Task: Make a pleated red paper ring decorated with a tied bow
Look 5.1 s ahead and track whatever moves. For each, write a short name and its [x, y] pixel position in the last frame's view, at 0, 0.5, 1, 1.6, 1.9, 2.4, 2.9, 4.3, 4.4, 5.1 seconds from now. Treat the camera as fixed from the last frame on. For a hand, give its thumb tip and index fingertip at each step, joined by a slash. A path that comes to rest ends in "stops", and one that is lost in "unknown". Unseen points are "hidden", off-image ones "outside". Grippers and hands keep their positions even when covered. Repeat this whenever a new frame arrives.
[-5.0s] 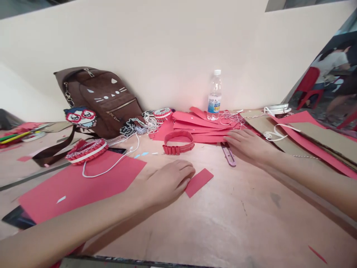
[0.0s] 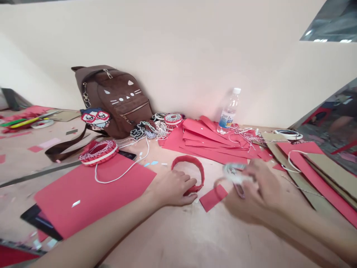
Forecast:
pleated red paper ring: [187, 173] [179, 166] stops
white tape roll: [235, 173] [221, 191] [210, 199] [210, 210] [210, 209] [206, 205] [206, 205] [204, 205] [203, 204] [208, 213]
purple thread snips: [239, 189] [239, 189] [239, 189] [239, 189] [239, 189] [239, 189] [239, 189] [235, 179] [234, 181] [219, 206]
left hand: [194, 196]/[190, 188] [202, 189]/[202, 178] [209, 211]/[211, 207] [217, 232]/[208, 183] [206, 219]/[211, 186] [199, 208]/[212, 191] [207, 216]/[209, 184] [212, 208]/[208, 179] [211, 203]/[205, 177] [220, 214]/[211, 183]
right hand: [244, 175]/[243, 174] [224, 202]/[221, 199] [217, 213]/[215, 207] [210, 228]/[207, 227] [216, 228]/[211, 222] [224, 211]/[217, 203] [228, 213]/[224, 221] [237, 180]/[243, 189] unknown

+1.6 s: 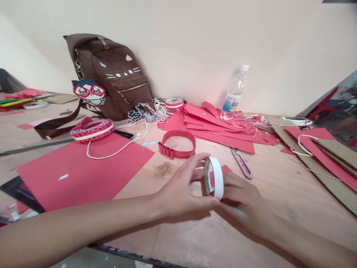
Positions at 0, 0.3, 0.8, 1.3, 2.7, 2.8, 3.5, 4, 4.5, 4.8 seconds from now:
white tape roll: [213, 179] [212, 177] [208, 172] [209, 173] [204, 168] [203, 166] [209, 171] [211, 173] [229, 157] [259, 161]
purple thread snips: [242, 164] [242, 164] [242, 164] [242, 164] [240, 158] [238, 159] [224, 177] [220, 179] [254, 156] [272, 155]
left hand: [219, 206]/[210, 157] [207, 195]/[214, 158] [199, 184]/[215, 163] [209, 192]/[211, 156] [214, 182]/[210, 153] [213, 176]/[207, 151] [224, 187]/[213, 157] [225, 188]/[216, 158] [220, 182]/[210, 156] [218, 203]/[216, 189]
right hand: [212, 202]/[208, 202] [219, 202]/[213, 196] [228, 185]/[221, 174] [233, 186]/[229, 193] [241, 160]/[248, 169] unknown

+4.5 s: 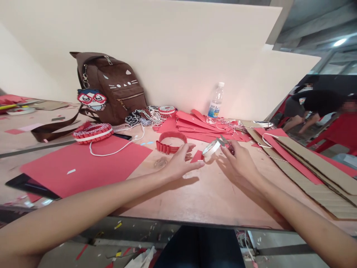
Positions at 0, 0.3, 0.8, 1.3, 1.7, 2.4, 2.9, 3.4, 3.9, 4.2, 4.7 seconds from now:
white tape roll: [211, 149] [231, 149] stops
purple thread snips: [228, 145] [243, 147] [250, 152] stops
small red paper rectangle: [197, 157] [197, 157] [197, 157] [197, 157] [198, 166] [212, 172] [211, 171] [212, 170] [211, 169] [203, 162] [203, 162]
small piece of white tape: hidden hidden hidden [201, 181] [205, 168] [214, 167] [215, 169] [220, 158] [214, 167] [213, 168] [206, 167]
left hand: [205, 164]/[198, 149] [204, 180]/[203, 172] [203, 172]/[197, 157] [201, 174]/[204, 174] [204, 169]/[200, 167] [201, 184]/[213, 187] [203, 184]/[209, 189] [203, 185]/[212, 186] [203, 184]/[212, 184] [195, 162]/[199, 167] [175, 121]/[176, 121]
right hand: [223, 147]/[224, 146] [243, 149]/[246, 147] [205, 163]/[200, 167] [200, 183]/[199, 182] [205, 167]/[208, 169] [215, 164]/[218, 166] [216, 167]/[218, 170] [220, 158]/[221, 157] [214, 165]/[216, 168] [213, 166]/[216, 159] [210, 167]/[213, 164]

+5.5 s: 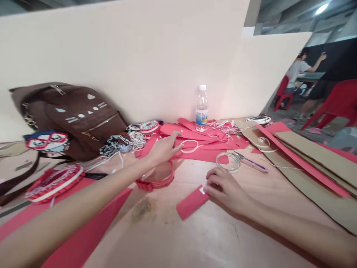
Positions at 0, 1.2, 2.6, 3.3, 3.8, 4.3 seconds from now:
white tape roll: [228, 162] [224, 152] [234, 147] [214, 154] stops
purple thread snips: [252, 163] [245, 152] [247, 156] [232, 171] [216, 163] [187, 166]
small red paper rectangle: [192, 202] [192, 202] [192, 202] [192, 202] [199, 194] [170, 164]
left hand: [183, 144]/[180, 138] [228, 162]/[232, 163] [227, 162]/[234, 158] [212, 172]/[210, 168] [190, 173]/[192, 177] [171, 151]/[176, 150]
right hand: [206, 186]/[211, 192] [242, 157]/[242, 158] [245, 164]/[243, 162] [236, 179]/[236, 171] [219, 172]/[221, 165] [188, 173]/[193, 167]

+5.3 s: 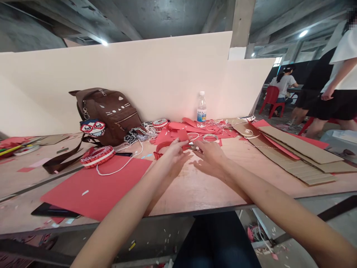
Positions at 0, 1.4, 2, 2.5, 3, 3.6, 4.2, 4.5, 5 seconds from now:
purple thread snips: [195, 147] [194, 149] [196, 150] [197, 152] [204, 152] [200, 154] stops
small red paper rectangle: [183, 138] [187, 137] [186, 137] [188, 139] [187, 137] [190, 137] [196, 140] stops
left hand: [191, 141]/[188, 138] [196, 141]/[194, 144] [196, 142]/[190, 146] [199, 146]/[194, 146] [196, 144]/[191, 141] [200, 146]/[191, 144] [196, 140]/[191, 142] [197, 142]/[199, 146] [197, 145]/[201, 150]
right hand: [196, 160]/[193, 148] [199, 156]/[197, 150] [200, 155]/[198, 151] [200, 157]/[196, 152] [200, 153]/[203, 150] [196, 146]/[197, 147] [196, 149]/[199, 151] [198, 147]/[200, 150] [200, 148]/[198, 151]

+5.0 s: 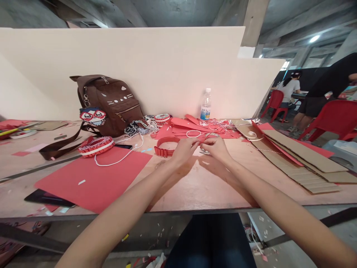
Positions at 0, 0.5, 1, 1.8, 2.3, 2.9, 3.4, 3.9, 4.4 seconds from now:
small piece of white tape: hidden hidden hidden hidden [201, 150] [198, 148] [195, 147] hidden hidden
left hand: [200, 143]/[203, 148] [200, 142]/[200, 147] [201, 140]/[198, 144] [194, 140]/[193, 138] [202, 140]/[198, 138] [198, 139]/[192, 137] [197, 140]/[192, 136] [197, 143]/[200, 146] [198, 144]/[200, 148]
right hand: [202, 145]/[201, 148] [201, 145]/[203, 149] [201, 145]/[201, 147] [204, 140]/[201, 143] [209, 137]/[205, 139] [194, 147]/[196, 153] [198, 150]/[201, 152] [199, 144]/[201, 148] [199, 144]/[201, 149]

